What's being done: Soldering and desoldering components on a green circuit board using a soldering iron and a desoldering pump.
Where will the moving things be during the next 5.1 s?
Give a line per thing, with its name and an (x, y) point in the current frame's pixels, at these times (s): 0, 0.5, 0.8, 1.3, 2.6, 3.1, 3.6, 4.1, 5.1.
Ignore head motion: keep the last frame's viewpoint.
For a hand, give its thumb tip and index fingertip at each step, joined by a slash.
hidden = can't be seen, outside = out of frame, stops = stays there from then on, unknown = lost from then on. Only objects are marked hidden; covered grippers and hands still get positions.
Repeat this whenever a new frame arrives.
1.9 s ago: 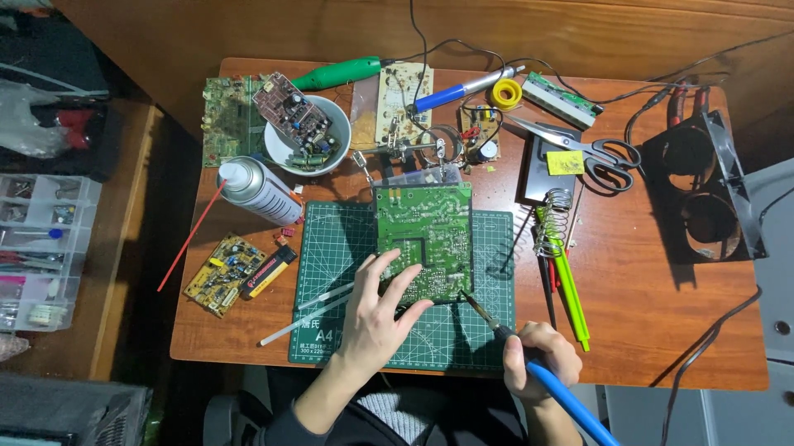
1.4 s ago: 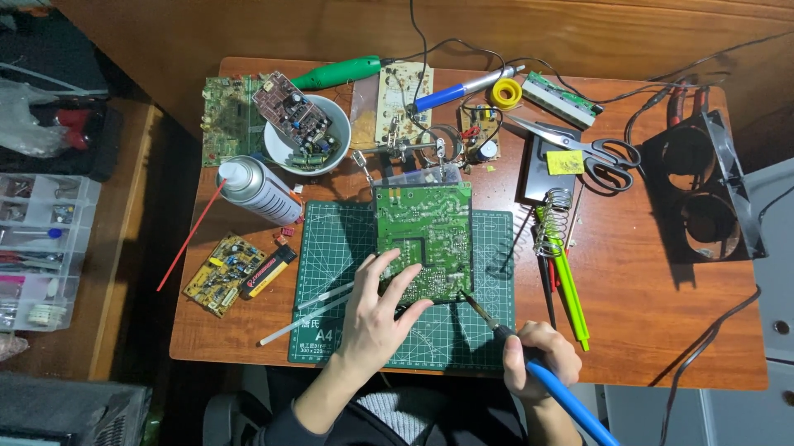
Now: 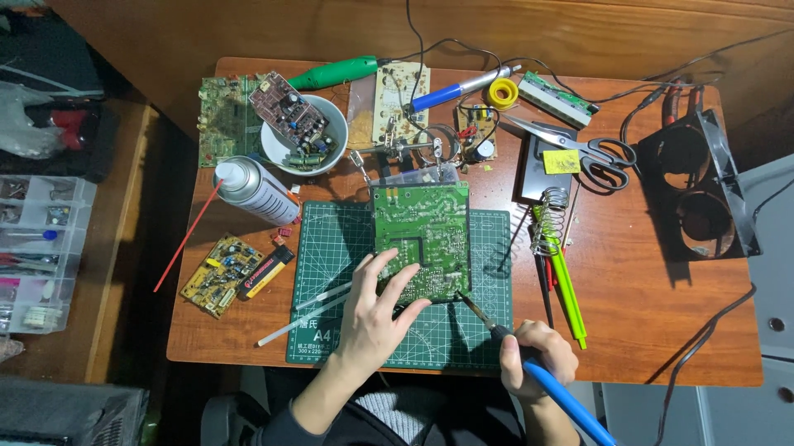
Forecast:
blue-handled soldering iron: (532, 369) (534, 369) (534, 371) (535, 371) (527, 374) (534, 376) (544, 380) (543, 385) (524, 380)
left hand: (428, 299)/(414, 267) (428, 299)/(414, 267) (428, 300)/(414, 267) (428, 299)/(414, 268) (429, 299)/(411, 266) (429, 297)/(411, 266) (423, 298)/(404, 266) (417, 297)/(398, 269) (411, 293)/(393, 284)
right hand: (511, 336)/(517, 341) (512, 336)/(517, 342) (512, 337)/(518, 342) (514, 337)/(520, 342) (496, 341)/(503, 348) (510, 340)/(515, 349) (523, 346)/(527, 353) (524, 352)/(526, 361) (498, 348)/(504, 358)

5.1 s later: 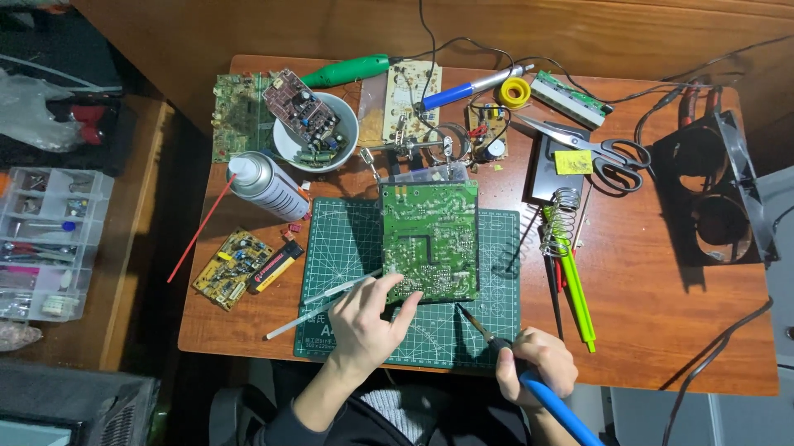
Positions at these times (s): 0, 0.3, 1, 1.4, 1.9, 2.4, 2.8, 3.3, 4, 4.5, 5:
blue-handled soldering iron: (531, 380) (531, 383) (532, 381) (529, 379) (528, 379) (528, 379) (540, 372) (551, 347) (555, 335) (557, 319) (563, 325)
left hand: (419, 290)/(401, 280) (423, 290)/(390, 259) (427, 295)/(401, 258) stops
right hand: (504, 347)/(511, 357) (506, 350)/(512, 360) (507, 347)/(513, 357) (504, 347)/(511, 356) (502, 347)/(510, 357) (503, 351)/(511, 356) (511, 339)/(518, 346) (522, 320)/(528, 331) (529, 310)/(534, 326) (535, 297)/(536, 314) (544, 300)/(543, 316)

